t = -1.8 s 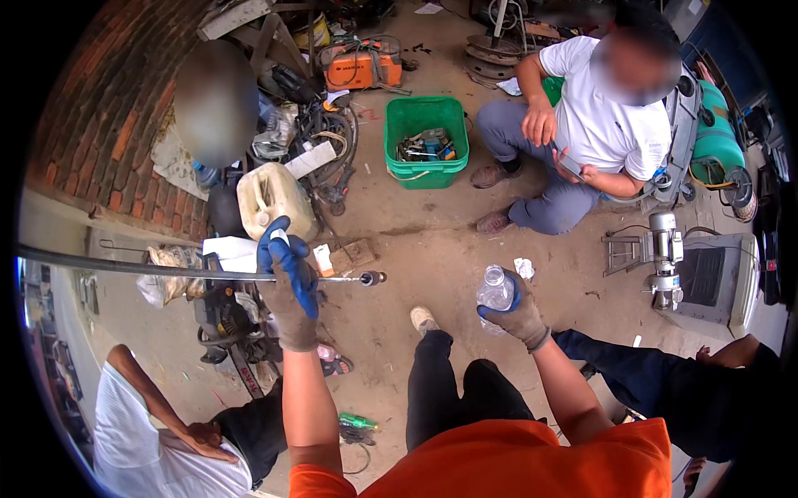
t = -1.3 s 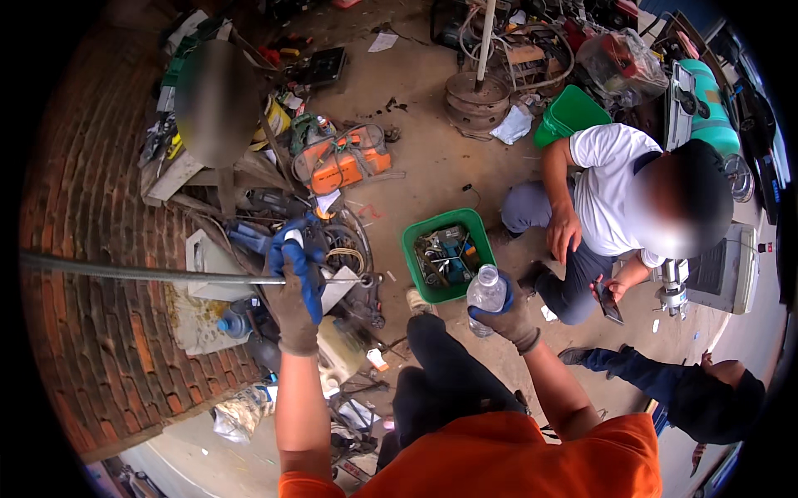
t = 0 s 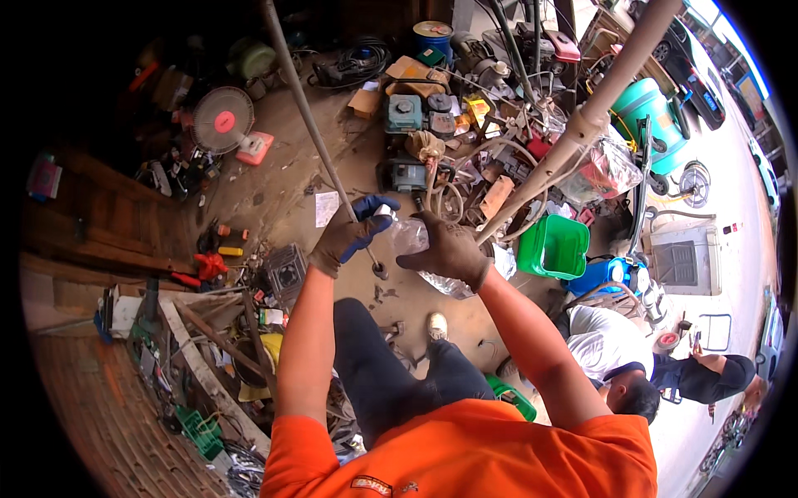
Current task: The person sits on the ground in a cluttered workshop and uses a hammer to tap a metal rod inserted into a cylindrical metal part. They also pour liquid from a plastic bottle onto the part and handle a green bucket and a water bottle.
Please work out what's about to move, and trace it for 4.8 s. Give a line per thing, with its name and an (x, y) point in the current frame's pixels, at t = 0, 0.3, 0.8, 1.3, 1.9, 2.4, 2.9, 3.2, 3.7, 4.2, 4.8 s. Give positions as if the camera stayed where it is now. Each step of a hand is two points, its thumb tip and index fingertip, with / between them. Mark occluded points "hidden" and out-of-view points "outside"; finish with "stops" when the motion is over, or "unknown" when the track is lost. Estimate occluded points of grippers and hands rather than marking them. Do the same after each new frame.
long flexible metal shaft with cylindrical coupling: (327, 162) (319, 121) (382, 103) (375, 128) (386, 185) (378, 219) (391, 214) (388, 220) (386, 225) (384, 240) (385, 237)
clear plastic water bottle: (418, 244) (401, 180) (378, 185) (376, 205) (397, 281) (414, 308) stops
small white bottle cap: (383, 213) (380, 141) (386, 144) (386, 181) (409, 276) (418, 311) stops
hammer with dark head and dark handle: hidden hidden hidden (384, 323) (384, 323) (384, 323) (384, 323) (384, 323) (369, 313) (352, 301) (354, 299)
left hand: (387, 217)/(393, 207) (382, 160)/(389, 154) (382, 155)/(394, 163) (385, 181)/(395, 185) (397, 211)/(397, 218) (391, 199)/(391, 209) (390, 193)/(393, 208) (390, 201)/(392, 216) (390, 210)/(388, 227) (390, 223)/(387, 236) (390, 224)/(390, 238)
right hand: (404, 262)/(420, 219) (392, 197)/(413, 166) (367, 183)/(392, 172) (363, 199)/(388, 197) (395, 274)/(413, 286) (415, 304)/(424, 321) (413, 308)/(422, 324) (388, 327)/(392, 336) (373, 322)/(373, 324) (360, 304)/(360, 309) (362, 339)/(360, 348)

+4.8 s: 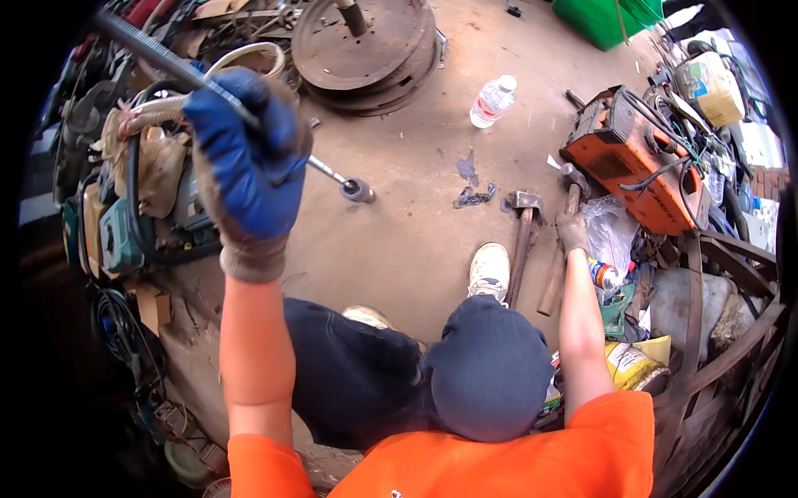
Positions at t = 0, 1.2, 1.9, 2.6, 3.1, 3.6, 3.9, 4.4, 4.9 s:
long flexible metal shaft with cylindrical coupling: (256, 124) (283, 95) (242, 160) (238, 84) (234, 87) (128, 152) (118, 207) (138, 222) (161, 189)
hammer with shiny head and wooden handle: (565, 237) (587, 131) (419, 211) (542, 238) (551, 240) stops
left hand: (176, 113)/(257, 92) (217, 67)/(290, 49) (144, 64)/(210, 33) (204, 49)/(235, 31) (185, 45)/(201, 38) (122, 141)/(128, 117) (110, 200)/(117, 172) (113, 217)/(114, 201) (127, 179)/(146, 149)
right hand: (561, 219)/(573, 220) (529, 107)/(540, 96) (416, 234)/(440, 212) (532, 233)/(552, 223) (498, 184)/(507, 165) (207, 328)/(182, 294) (207, 339)/(197, 331) (237, 314)/(235, 299) (369, 330)/(362, 287)

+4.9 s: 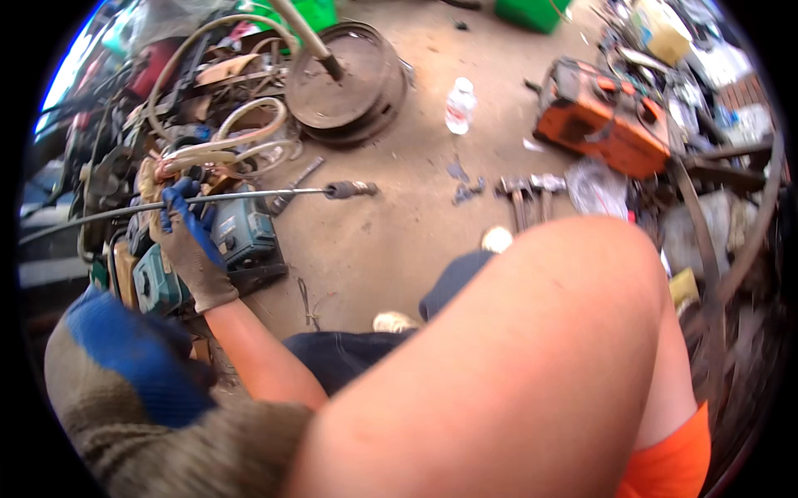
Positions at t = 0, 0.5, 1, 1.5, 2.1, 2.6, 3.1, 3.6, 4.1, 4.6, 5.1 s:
long flexible metal shaft with cylindrical coupling: (206, 199) (247, 187) (228, 228) (300, 248) (342, 292) (372, 214) (381, 183) (349, 152) (301, 157) (227, 274) (240, 208)
left hand: (178, 189)/(191, 170) (181, 172)/(194, 163) (121, 264)/(140, 238) (248, 257)/(270, 242) (271, 368)/(268, 364) (347, 318)/(352, 318) (358, 283)/(369, 292) (351, 277)/(366, 284) (336, 279)/(350, 281) (180, 382)/(174, 386) (105, 289)/(88, 257)
right hand: (377, 231)/(369, 208) (421, 166)/(422, 150) (433, 213)/(435, 223) (358, 216)/(338, 243) (345, 270)/(341, 283) (356, 214)/(354, 221) (356, 206)/(356, 217) (323, 209)/(328, 219) (285, 225)/(294, 230) (227, 244)/(222, 264) (261, 196)/(246, 209)

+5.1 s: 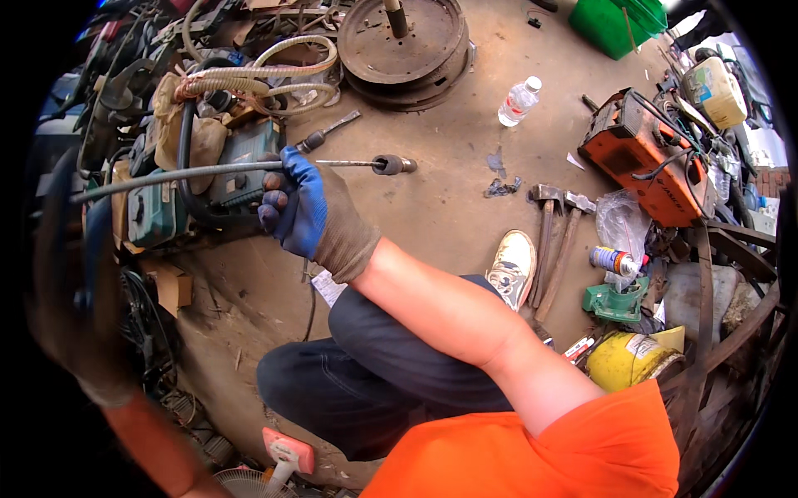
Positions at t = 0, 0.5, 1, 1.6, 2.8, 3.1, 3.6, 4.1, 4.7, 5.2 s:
long flexible metal shaft with cylindrical coupling: (249, 167) (245, 113) (170, 99) (101, 92) (345, 18) (372, 58) (423, 148) (542, 7) (483, 142) (462, 128)
hammer with shiny head and wooden handle: (562, 253) (562, 253) (562, 253) (562, 253) (562, 253) (562, 253) (562, 253) (562, 253) (562, 253) (576, 277)
left hand: (77, 257)/(61, 215) (136, 93)/(136, 68) (127, 85)/(140, 68) (159, 83)/(168, 74) unknown
right hand: (277, 156)/(257, 169) (293, 136)/(284, 175) (370, 217)/(352, 194) (174, 219)/(157, 198) unknown

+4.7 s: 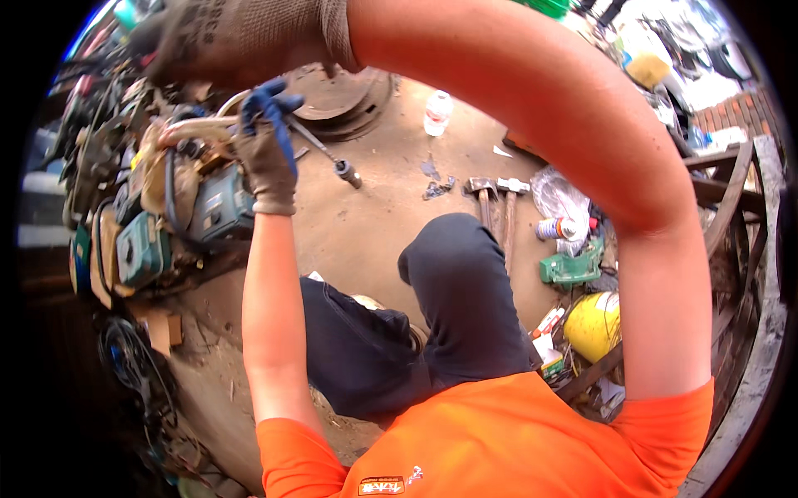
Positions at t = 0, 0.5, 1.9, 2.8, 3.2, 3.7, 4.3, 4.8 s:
long flexible metal shaft with cylindrical coupling: (289, 118) (290, 118) (279, 85) (260, 95) (267, 103) (272, 115) (265, 106) (252, 114)
hammer with shiny head and wooden handle: (510, 222) (501, 237) (389, 167) (367, 178) (366, 99) (364, 187) (366, 158) (370, 180)
left hand: (266, 97)/(277, 80) (237, 91)/(258, 79) (257, 63)/(290, 45) (228, 68)/(257, 48) (199, 68)/(232, 46) (226, 63)/(259, 49) (207, 65)/(238, 46) (181, 77)/(212, 56)
right hand: (205, 59)/(198, 48) (495, 226)/(509, 229) (384, 171)/(401, 158) (363, 184)/(378, 175) (352, 122)/(363, 106) (362, 196)/(378, 185) (366, 177)/(378, 165) (364, 192)/(380, 184)

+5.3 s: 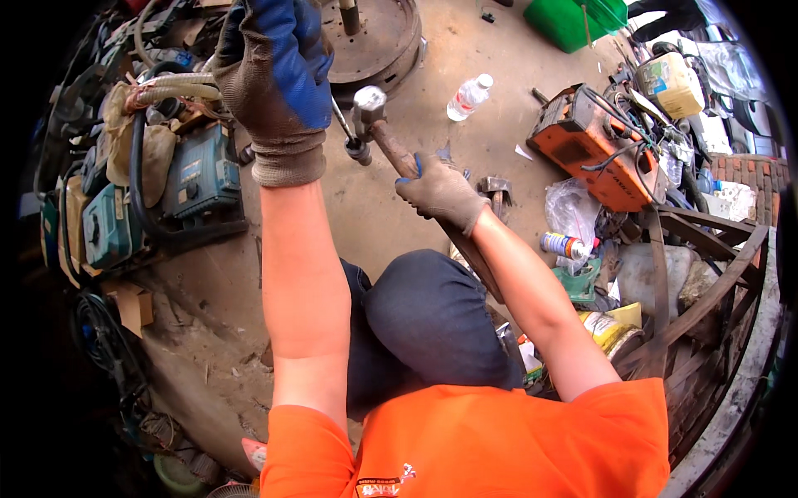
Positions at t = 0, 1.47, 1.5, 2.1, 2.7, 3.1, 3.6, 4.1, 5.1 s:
long flexible metal shaft with cylindrical coupling: (327, 93) (245, 171) (245, 174) (265, 205) (259, 155) (323, 108) (286, 111) (298, 146) (319, 147)
hammer with shiny head and wooden handle: (420, 181) (521, 224) (519, 224) (511, 224) stops
left hand: outside (111, 204)/(138, 163) (111, 210)/(138, 170) (126, 230)/(143, 191) (131, 217)/(145, 180) (155, 161)/(172, 126) (174, 120)/(187, 93) (183, 116)/(197, 91) (250, 108)/(228, 101)
right hand: (404, 182)/(417, 173) (509, 223)/(529, 214) (509, 224)/(529, 214) (497, 223)/(524, 205) (496, 222)/(529, 206) unknown

